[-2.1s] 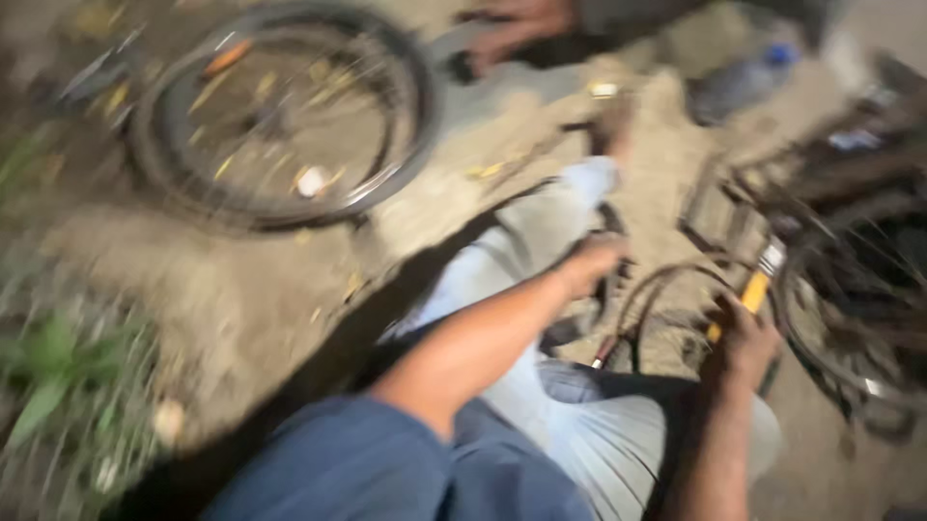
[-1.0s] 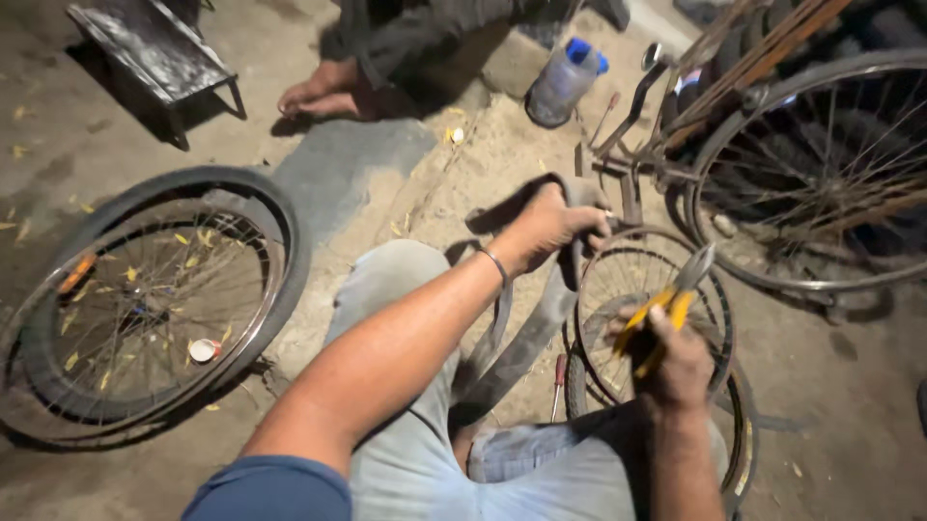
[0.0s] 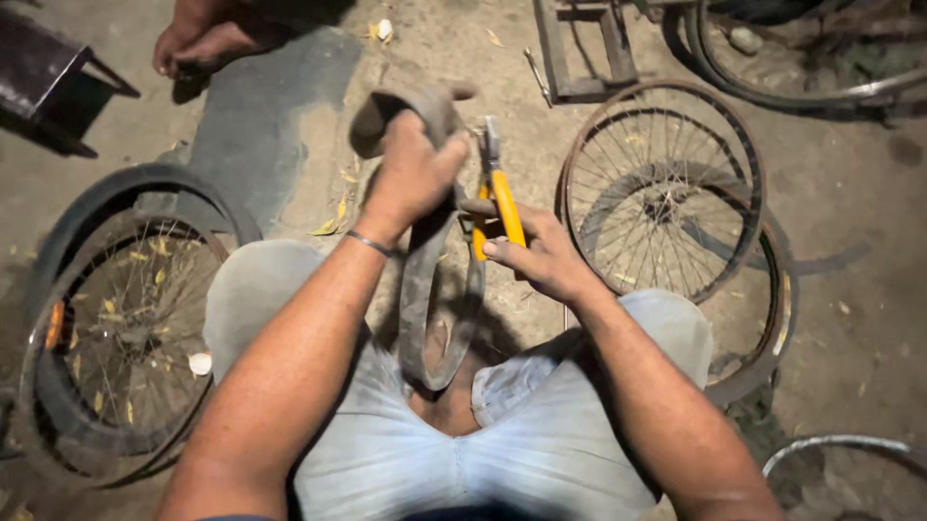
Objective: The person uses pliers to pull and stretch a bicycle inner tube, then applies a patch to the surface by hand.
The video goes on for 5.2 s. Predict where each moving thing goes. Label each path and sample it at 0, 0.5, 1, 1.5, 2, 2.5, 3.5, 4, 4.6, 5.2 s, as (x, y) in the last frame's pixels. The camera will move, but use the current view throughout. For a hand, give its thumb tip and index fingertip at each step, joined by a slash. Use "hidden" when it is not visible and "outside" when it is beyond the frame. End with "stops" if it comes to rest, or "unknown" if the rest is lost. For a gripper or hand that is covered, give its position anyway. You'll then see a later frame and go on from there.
grey bicycle inner tube: (432, 232) (429, 228) (430, 256) (429, 269) (438, 269) (441, 267) (447, 257) (442, 264) (439, 259) (449, 261)
yellow-handled pliers: (494, 191) (488, 209) (493, 194) (514, 192) (519, 179) (502, 218) (510, 221) (536, 180) (490, 231) (538, 177)
left hand: (461, 141)/(469, 99) (468, 154)/(468, 114) (460, 155)/(481, 132) (485, 171)/(503, 158) (492, 177)/(510, 170) (486, 176)/(503, 163) (503, 171)/(505, 165) (504, 163)/(502, 183) (493, 153)/(497, 168) (511, 156)/(511, 169)
right hand: (491, 251)/(477, 212) (483, 261)/(465, 234) (489, 231)/(483, 211) (497, 229)/(497, 207) (501, 218)/(508, 191) (485, 243)/(495, 214) (492, 243)/(501, 226) (518, 222)/(529, 204) (475, 268)/(489, 237) (519, 215)/(531, 207)

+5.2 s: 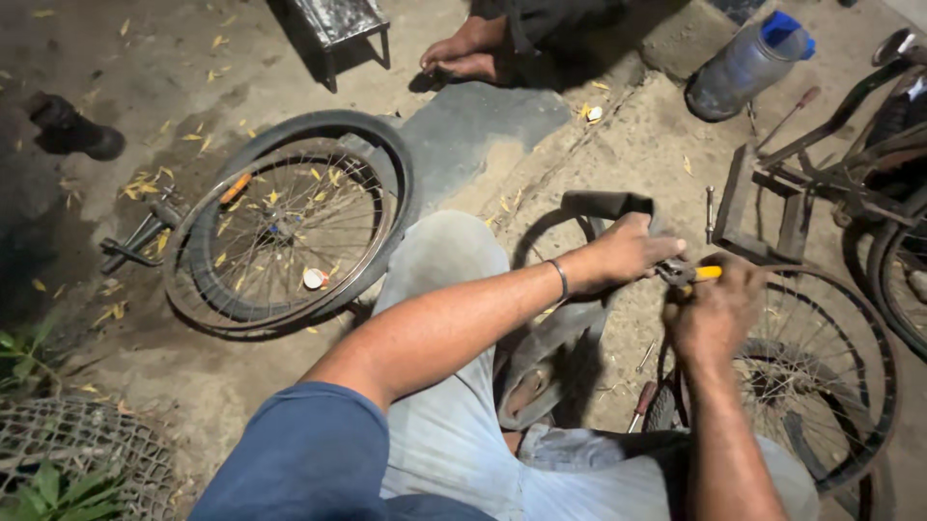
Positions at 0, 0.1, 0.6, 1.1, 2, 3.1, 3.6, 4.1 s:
grey bicycle inner tube: (577, 307) (583, 308) (576, 301) (582, 303) (567, 291) (599, 299) stops
yellow-handled pliers: (692, 275) (649, 298) (636, 300) (695, 274) (661, 288) (671, 354) stops
left hand: (684, 245)/(674, 256) (684, 245)/(677, 254) (683, 244)/(678, 254) (687, 245)/(678, 256) (649, 203)/(642, 215) (680, 292)/(650, 287) (679, 272)/(637, 271) (683, 279)/(641, 279)
right hand: (656, 299)/(672, 297) (625, 314)/(647, 307) (622, 312)/(642, 305) (659, 290)/(673, 291) (640, 301)/(652, 291) (643, 309)/(649, 313) (641, 297)/(657, 284) (644, 299)/(653, 287)

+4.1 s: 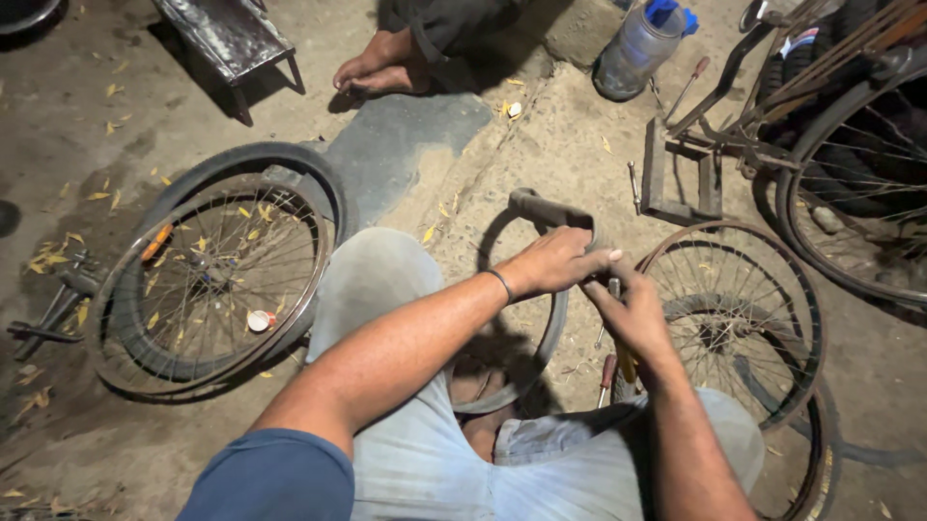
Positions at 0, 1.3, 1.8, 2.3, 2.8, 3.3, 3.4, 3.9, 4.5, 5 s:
grey bicycle inner tube: (539, 292) (539, 294) (531, 299) (527, 301) (525, 303) (525, 302) (524, 301) (522, 306) (520, 298) (513, 288)
yellow-handled pliers: (620, 333) (610, 334) (583, 328) (577, 326) (576, 324) (571, 326) (573, 323) (600, 325) (661, 302) (612, 259)
left hand: (617, 260)/(582, 266) (617, 260)/(595, 262) (603, 232)/(604, 247) (605, 245)/(597, 250) (598, 244)/(597, 252) (593, 242)/(590, 251) (595, 243)/(591, 253) (589, 226)/(595, 248) (575, 214)/(589, 239) (572, 202)/(574, 213)
right hand: (587, 286)/(593, 272) (592, 282)/(593, 273) (596, 264)/(592, 250) (594, 265)/(586, 260) (600, 261)/(588, 259) (590, 266)/(584, 258) (595, 262)/(585, 260) (602, 256)/(597, 263) (674, 239)/(667, 236) (581, 263)/(577, 263)

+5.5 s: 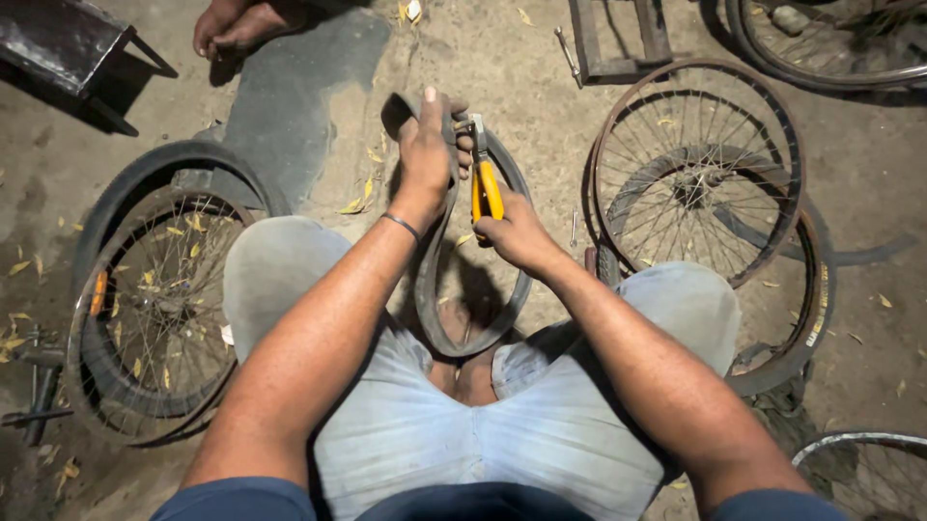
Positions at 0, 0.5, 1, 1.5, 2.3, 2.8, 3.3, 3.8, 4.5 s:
grey bicycle inner tube: (456, 224) (453, 228) (442, 227) (440, 238) (471, 185) (456, 212) (446, 213) (445, 214) (449, 223)
yellow-handled pliers: (484, 179) (480, 173) (482, 173) (475, 176) (506, 197) (509, 162) (513, 168) (551, 137) (522, 151)
left hand: (427, 93)/(463, 112) (434, 99)/(458, 127) (442, 100)/(460, 126) (437, 97)/(453, 129) (459, 96)/(476, 156) (454, 139)/(465, 139) (453, 102)/(479, 126) (435, 89)/(467, 117) (428, 83)/(470, 113)
right hand: (479, 222)/(481, 209) (480, 219)/(483, 182) (480, 214)/(492, 174) (474, 214)/(494, 184) (517, 272)/(486, 234) (499, 206)/(509, 196) (506, 214)/(506, 193) (542, 177)/(557, 157) (533, 170)/(549, 136)

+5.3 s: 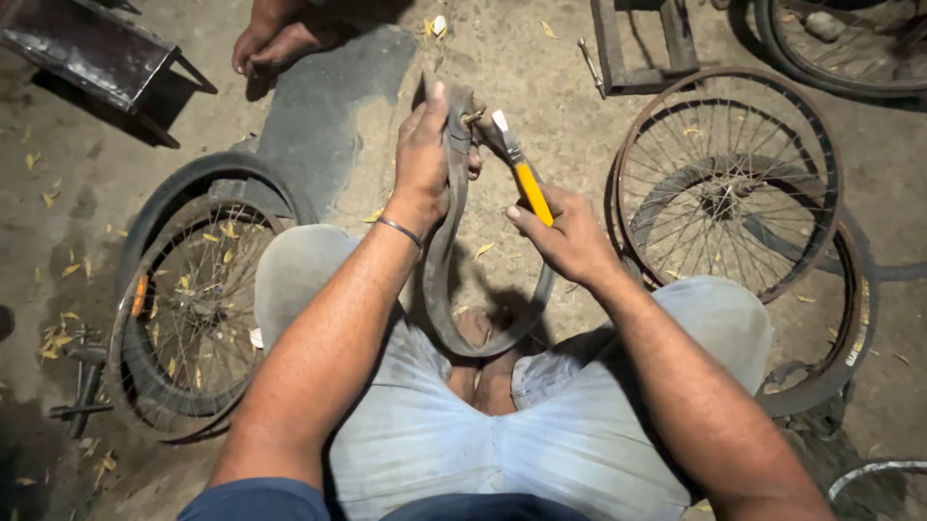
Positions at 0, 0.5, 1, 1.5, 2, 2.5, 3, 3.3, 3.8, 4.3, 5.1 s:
grey bicycle inner tube: (461, 217) (456, 213) (431, 199) (461, 212) (465, 214) (461, 214) (467, 203) (469, 205) (475, 208) stops
yellow-handled pliers: (523, 171) (522, 181) (497, 212) (518, 195) (508, 200) (518, 191) (534, 192) (539, 185) (540, 186) (539, 186) (544, 191)
left hand: (440, 90)/(473, 102) (448, 88)/(479, 110) (373, 54)/(399, 75) (457, 100)/(485, 107) (483, 136)/(489, 107) (474, 120)/(489, 115) (489, 144)/(488, 95) (493, 150)/(491, 100) (495, 164)/(502, 126) (497, 147)/(500, 116) (495, 177)/(503, 139)
right hand: (516, 215)/(528, 208) (517, 222)/(526, 214) (484, 246)/(489, 257) (519, 230)/(505, 231) (524, 226)/(497, 235) (535, 223)/(507, 226) (535, 232)/(542, 230) (537, 227)/(544, 217) (536, 223)/(548, 214) (537, 224)/(551, 222) (545, 229)/(557, 226)

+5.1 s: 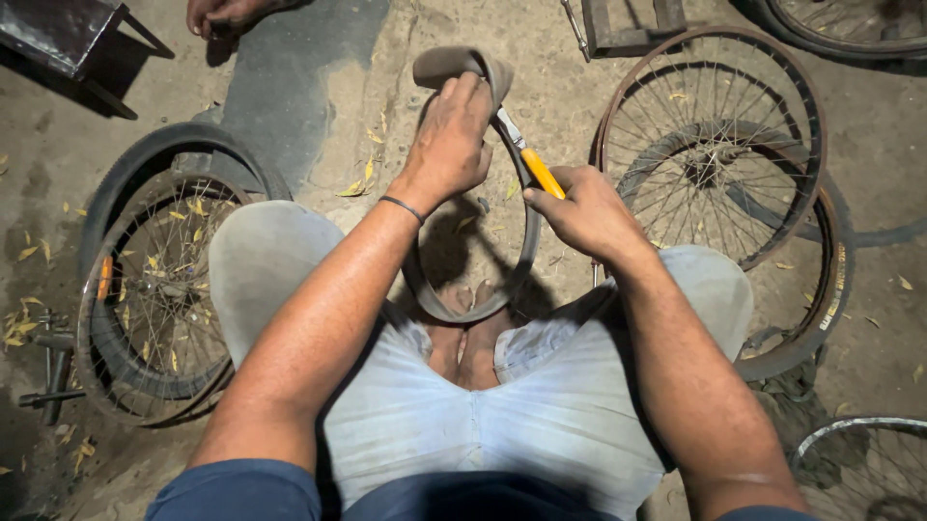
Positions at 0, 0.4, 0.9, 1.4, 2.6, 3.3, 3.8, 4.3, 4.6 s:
grey bicycle inner tube: (456, 181) (445, 182) (422, 181) (473, 195) (492, 203) (504, 198) (499, 194) (538, 199) (499, 202)
yellow-handled pliers: (529, 156) (499, 162) (537, 244) (570, 189) (531, 217) (530, 215) (532, 220) (689, 170) (570, 186)
left hand: (476, 142)/(484, 100) (470, 88)/(465, 92) (344, 17)/(362, 36) (471, 75)/(491, 104) (499, 89)/(504, 119) (504, 95)/(500, 112) (523, 103)/(511, 114) (568, 138)/(546, 153) (487, 85)/(496, 112)
right hand: (530, 198)/(543, 194) (501, 204)/(524, 211) (515, 260)/(532, 258) (561, 239)/(573, 220) (555, 240)/(530, 256) (556, 228)/(524, 254) (562, 232)/(532, 259) (654, 172)/(636, 183) (557, 225)/(563, 229)

